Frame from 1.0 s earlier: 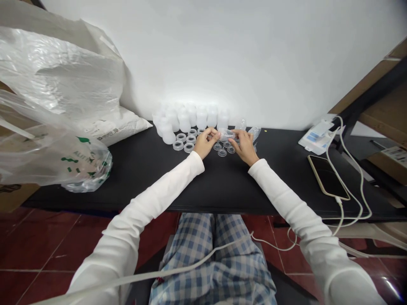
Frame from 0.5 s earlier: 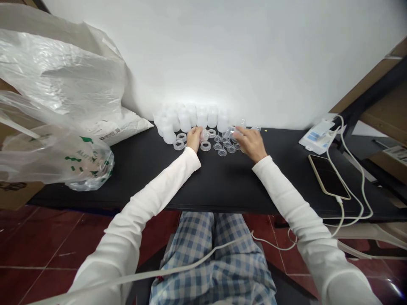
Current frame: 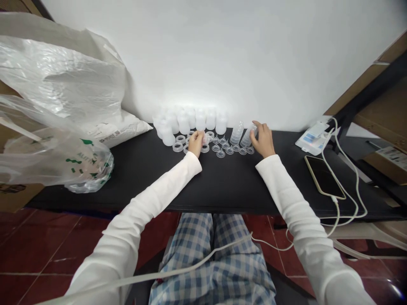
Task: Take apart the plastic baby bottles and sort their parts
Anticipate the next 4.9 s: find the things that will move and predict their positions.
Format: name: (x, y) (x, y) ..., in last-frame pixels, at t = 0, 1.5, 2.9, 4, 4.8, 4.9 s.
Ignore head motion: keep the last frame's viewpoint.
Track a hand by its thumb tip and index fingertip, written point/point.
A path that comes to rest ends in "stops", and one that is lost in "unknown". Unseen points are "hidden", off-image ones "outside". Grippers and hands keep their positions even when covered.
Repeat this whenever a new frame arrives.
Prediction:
white plastic collar ring: (203, 138) (199, 137) (198, 148) (197, 149) (200, 152) (201, 152)
clear silicone nipple: (254, 130) (259, 132) (256, 143) (257, 147) stops
left hand: (206, 126)/(199, 140) (206, 134)/(199, 132) (204, 152)/(204, 147) (218, 159)/(213, 161) (205, 155)/(206, 153) (205, 155)/(207, 155)
right hand: (252, 131)/(253, 122) (259, 134)/(253, 130) (255, 139)/(248, 141) (228, 154)/(225, 157) (220, 157)/(216, 155) (220, 158)/(217, 155)

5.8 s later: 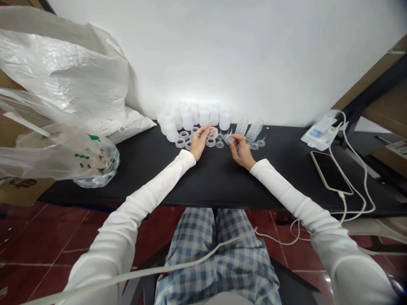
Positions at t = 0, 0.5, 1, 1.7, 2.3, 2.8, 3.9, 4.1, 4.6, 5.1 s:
white plastic collar ring: (212, 133) (215, 133) (219, 135) (218, 136) (218, 137) (218, 136) (219, 138) stops
clear silicone nipple: (228, 139) (221, 135) (223, 133) (219, 136) (219, 137) (218, 138) stops
left hand: (210, 128)/(212, 126) (215, 131)/(217, 127) (219, 137)/(217, 133) (219, 138)/(213, 134) (219, 140)/(215, 136) (219, 138)/(215, 135) (220, 138)/(217, 138) (221, 138)/(216, 139) stops
right hand: (229, 143)/(227, 136) (221, 138)/(219, 136) (222, 136)/(226, 135) (218, 139)/(222, 133) (217, 138)/(221, 136) (217, 139)/(219, 135) (217, 138)/(221, 138) (217, 138)/(220, 140) (218, 138)/(219, 138) (216, 140)/(216, 141)

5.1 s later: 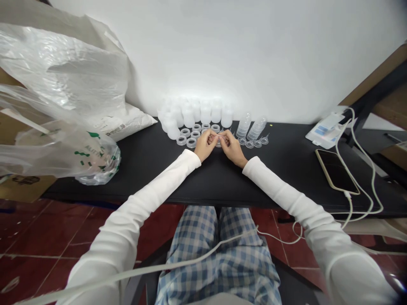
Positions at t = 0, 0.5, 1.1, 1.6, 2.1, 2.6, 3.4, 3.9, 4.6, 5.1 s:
left hand: (221, 137)/(216, 139) (220, 137)/(217, 136) (221, 139)/(214, 138) (223, 141)/(215, 137) (220, 136)/(215, 137) (221, 139)/(214, 140) (224, 140)/(216, 141) (223, 141)/(215, 137) (218, 138)/(212, 130) (194, 127)/(188, 117)

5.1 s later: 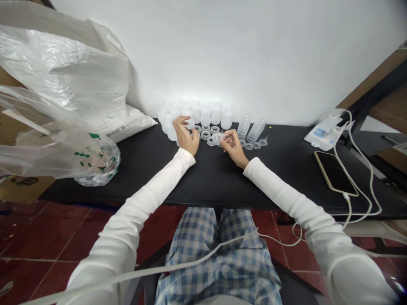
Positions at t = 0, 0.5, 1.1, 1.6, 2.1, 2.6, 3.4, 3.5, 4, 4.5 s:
white plastic collar ring: (217, 138) (221, 140) (225, 136) (221, 137) (219, 139) (221, 138) (221, 140) stops
clear silicone nipple: (221, 136) (224, 138) (229, 135) (226, 138) (225, 140) (227, 139) (227, 141) (227, 142) (228, 147) (229, 143)
frosted baby bottle body: (171, 130) (170, 126) (207, 134) (209, 137) (208, 138) (209, 139) (209, 140) stops
left hand: (194, 129)/(188, 119) (181, 130)/(163, 120) (202, 138)/(208, 128) (206, 140)/(214, 130) (205, 141)/(211, 133) (208, 143)/(214, 133) (210, 145)/(216, 134) (212, 146)/(216, 133) (208, 145)/(220, 138) (209, 146)/(217, 136)
right hand: (219, 140)/(224, 136) (222, 137)/(228, 138) (228, 134)/(226, 128) (223, 139)/(221, 132) (220, 144)/(220, 139) (220, 144)/(222, 136) (220, 146)/(220, 134) (224, 144)/(218, 135) (219, 151)/(224, 144) (223, 147)/(227, 141)

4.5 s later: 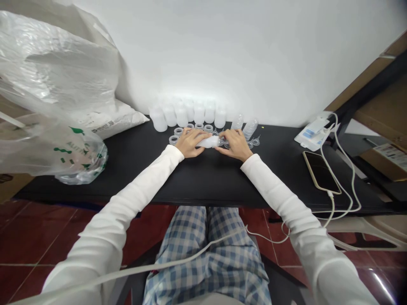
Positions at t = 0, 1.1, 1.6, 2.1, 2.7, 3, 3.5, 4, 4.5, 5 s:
white plastic collar ring: (215, 141) (209, 132) (212, 138) (213, 139) (213, 140) (217, 142) (217, 142) (219, 142) (218, 141) (222, 145)
clear silicone nipple: (222, 142) (216, 132) (219, 139) (219, 139) (218, 140) (223, 141) (223, 141) (224, 140) (224, 139) hidden
frosted baby bottle body: (203, 141) (197, 134) (201, 139) (202, 139) (202, 140) (206, 141) (205, 143) (207, 143) (206, 144) (211, 146)
clear plastic bottle cap: (252, 125) (239, 130) (223, 139) (220, 139) (220, 140) (224, 141) (224, 141) (225, 140) (225, 139) (227, 144)
left hand: (202, 145)/(211, 135) (198, 140)/(202, 128) (199, 141)/(208, 132) (204, 142)/(211, 131) (203, 143)/(211, 132) (202, 142)/(215, 135) (207, 149)/(214, 133) (209, 149)/(216, 135) (210, 151)/(215, 134) (212, 151)/(220, 138)
right hand: (216, 145)/(220, 140) (235, 130)/(239, 120) (218, 145)/(222, 136) (219, 146)/(214, 145) (217, 148)/(213, 140) (219, 143)/(220, 136) (221, 141)/(219, 136) (220, 135)/(222, 140) (222, 138)/(220, 136) (226, 131)/(226, 143)

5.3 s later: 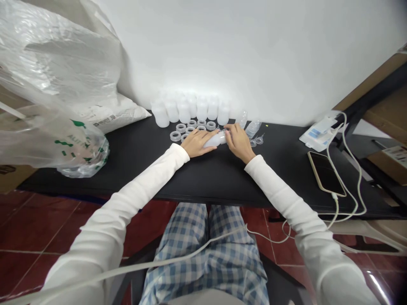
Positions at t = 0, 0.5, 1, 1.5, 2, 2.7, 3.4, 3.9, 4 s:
white plastic collar ring: (221, 137) (224, 143) (221, 140) (222, 139) (206, 120) (286, 97) (273, 112) stops
clear silicone nipple: hidden hidden hidden hidden (205, 112) (295, 89) (276, 105) stops
frosted baby bottle body: (211, 141) (213, 145) (209, 142) (211, 141) (207, 138) (270, 111) (268, 123) stops
clear plastic bottle cap: (227, 136) (229, 142) (227, 139) (228, 138) (205, 111) (296, 88) (276, 105) stops
left hand: (214, 147)/(218, 131) (216, 151)/(220, 136) (213, 147)/(219, 133) (213, 146)/(219, 133) (205, 129)/(205, 117) (197, 132)/(196, 125) (194, 136)/(190, 130) stops
right hand: (225, 131)/(223, 132) (226, 130)/(227, 140) (224, 133)/(223, 138) (227, 132)/(225, 135) (208, 152)/(211, 132) (256, 121)/(266, 107) (263, 129)/(269, 122) (265, 128)/(273, 124) (265, 128)/(274, 124)

